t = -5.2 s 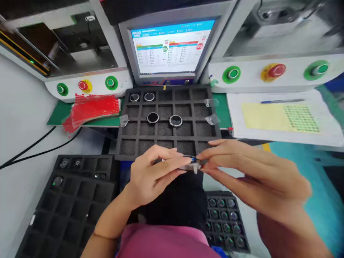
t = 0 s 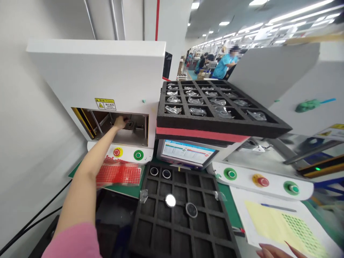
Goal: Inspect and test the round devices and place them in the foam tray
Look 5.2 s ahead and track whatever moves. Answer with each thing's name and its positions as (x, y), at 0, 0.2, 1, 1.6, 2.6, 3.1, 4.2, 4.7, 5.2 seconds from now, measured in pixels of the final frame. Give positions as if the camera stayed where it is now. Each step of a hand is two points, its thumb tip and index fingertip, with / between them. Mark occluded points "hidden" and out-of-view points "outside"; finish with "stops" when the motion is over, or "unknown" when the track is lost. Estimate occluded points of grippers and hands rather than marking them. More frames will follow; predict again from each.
silver round smartwatch: (127, 121) (138, 150) outside outside outside (201, 242) (184, 189) (223, 207) (230, 216)
clear protective film: (219, 196) (219, 196) (219, 196) (219, 196) (219, 196) (219, 196) (219, 196) (238, 208) (213, 212)
left hand: (136, 121)/(134, 119) (140, 146)/(143, 149) outside outside outside (199, 248)/(211, 243) (192, 188)/(186, 185) (226, 198)/(218, 202) (215, 205)/(217, 209)

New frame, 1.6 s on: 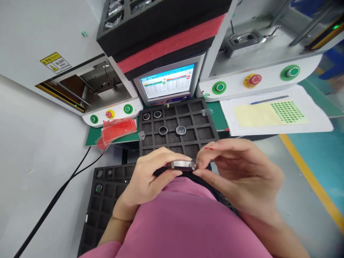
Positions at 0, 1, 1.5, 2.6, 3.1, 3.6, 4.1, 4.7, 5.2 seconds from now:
silver round smartwatch: (184, 166) (178, 189) (154, 129) (161, 110) (191, 105) (185, 108) (178, 114) (171, 108) (171, 109)
clear protective film: (206, 113) (206, 113) (206, 113) (206, 113) (205, 110) (181, 121) hidden hidden hidden
left hand: (184, 171)/(194, 164) (181, 186)/(190, 183) (161, 139)/(167, 133) (162, 110)/(160, 111) (184, 102)/(186, 112) (170, 109)/(182, 115) (178, 120)/(179, 119) (171, 113)/(172, 115) (171, 115)/(171, 115)
right hand: (194, 168)/(210, 149) (190, 186)/(197, 185) (168, 135)/(171, 118) (218, 107)/(231, 103) (218, 100)/(232, 84) (191, 113)/(203, 95) (189, 115)/(206, 100) (227, 119)/(244, 114) (196, 130)/(205, 118)

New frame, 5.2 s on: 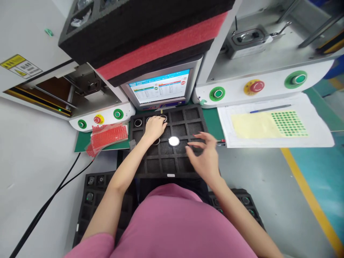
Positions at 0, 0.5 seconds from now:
left hand: (163, 124)/(164, 123) (157, 146)/(156, 137)
right hand: (188, 147)/(198, 135) (172, 145)/(172, 127)

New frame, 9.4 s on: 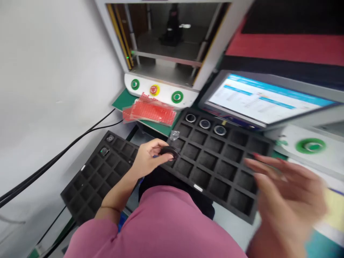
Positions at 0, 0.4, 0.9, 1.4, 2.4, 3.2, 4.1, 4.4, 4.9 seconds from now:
black round smartwatch: (169, 153) (226, 192) (214, 202) (216, 189) (205, 179) (213, 177) (219, 181) stops
clear protective film: hidden hidden (218, 191) (239, 184) (271, 172) stops
left hand: (173, 157)/(167, 151) (219, 197)/(223, 183) (207, 209)/(207, 208) (205, 194)/(207, 192) (207, 182)/(201, 176) (210, 178)/(216, 173) (216, 192)/(224, 176) stops
right hand: (249, 169)/(265, 156) (231, 190)/(240, 178) (224, 189)/(238, 185) (309, 198)/(339, 207) (258, 198)/(295, 205) (217, 186)/(216, 188) (218, 186)/(218, 194) stops

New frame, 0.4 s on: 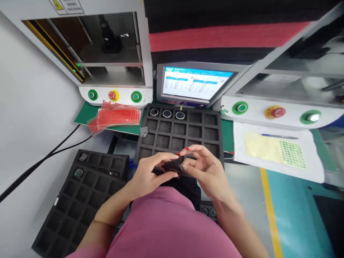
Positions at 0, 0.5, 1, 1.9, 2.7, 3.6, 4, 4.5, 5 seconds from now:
black round smartwatch: (173, 168) (179, 190) (176, 181) (171, 169) (179, 164) (186, 165) stops
clear protective film: hidden (186, 171) (201, 158) (223, 140) stops
left hand: (178, 175)/(178, 161) (179, 191)/(180, 190) (177, 178)/(178, 175) (176, 167)/(172, 163) (177, 162)/(182, 155) (183, 173)/(186, 156) (183, 173)/(187, 155) (183, 173)/(187, 155) (180, 171)/(186, 155)
right hand: (181, 165)/(188, 152) (189, 167)/(197, 159) (246, 149)/(260, 149) (217, 164)/(233, 158) (183, 167)/(183, 168) (183, 166)/(185, 173) (182, 166)/(185, 175) (183, 166)/(185, 174) (178, 165)/(185, 169)

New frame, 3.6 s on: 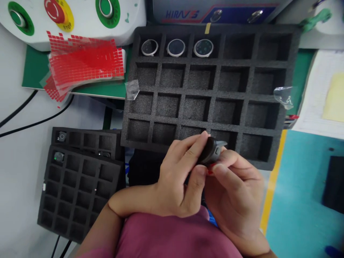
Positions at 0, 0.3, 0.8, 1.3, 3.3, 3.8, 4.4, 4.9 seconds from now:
black round smartwatch: (211, 151) (212, 152) (212, 154) (209, 153) hidden hidden (176, 130) (241, 150)
right hand: (212, 162)/(215, 176) (210, 161)/(213, 179) (211, 161)/(215, 176) (202, 162)/(210, 160) unknown

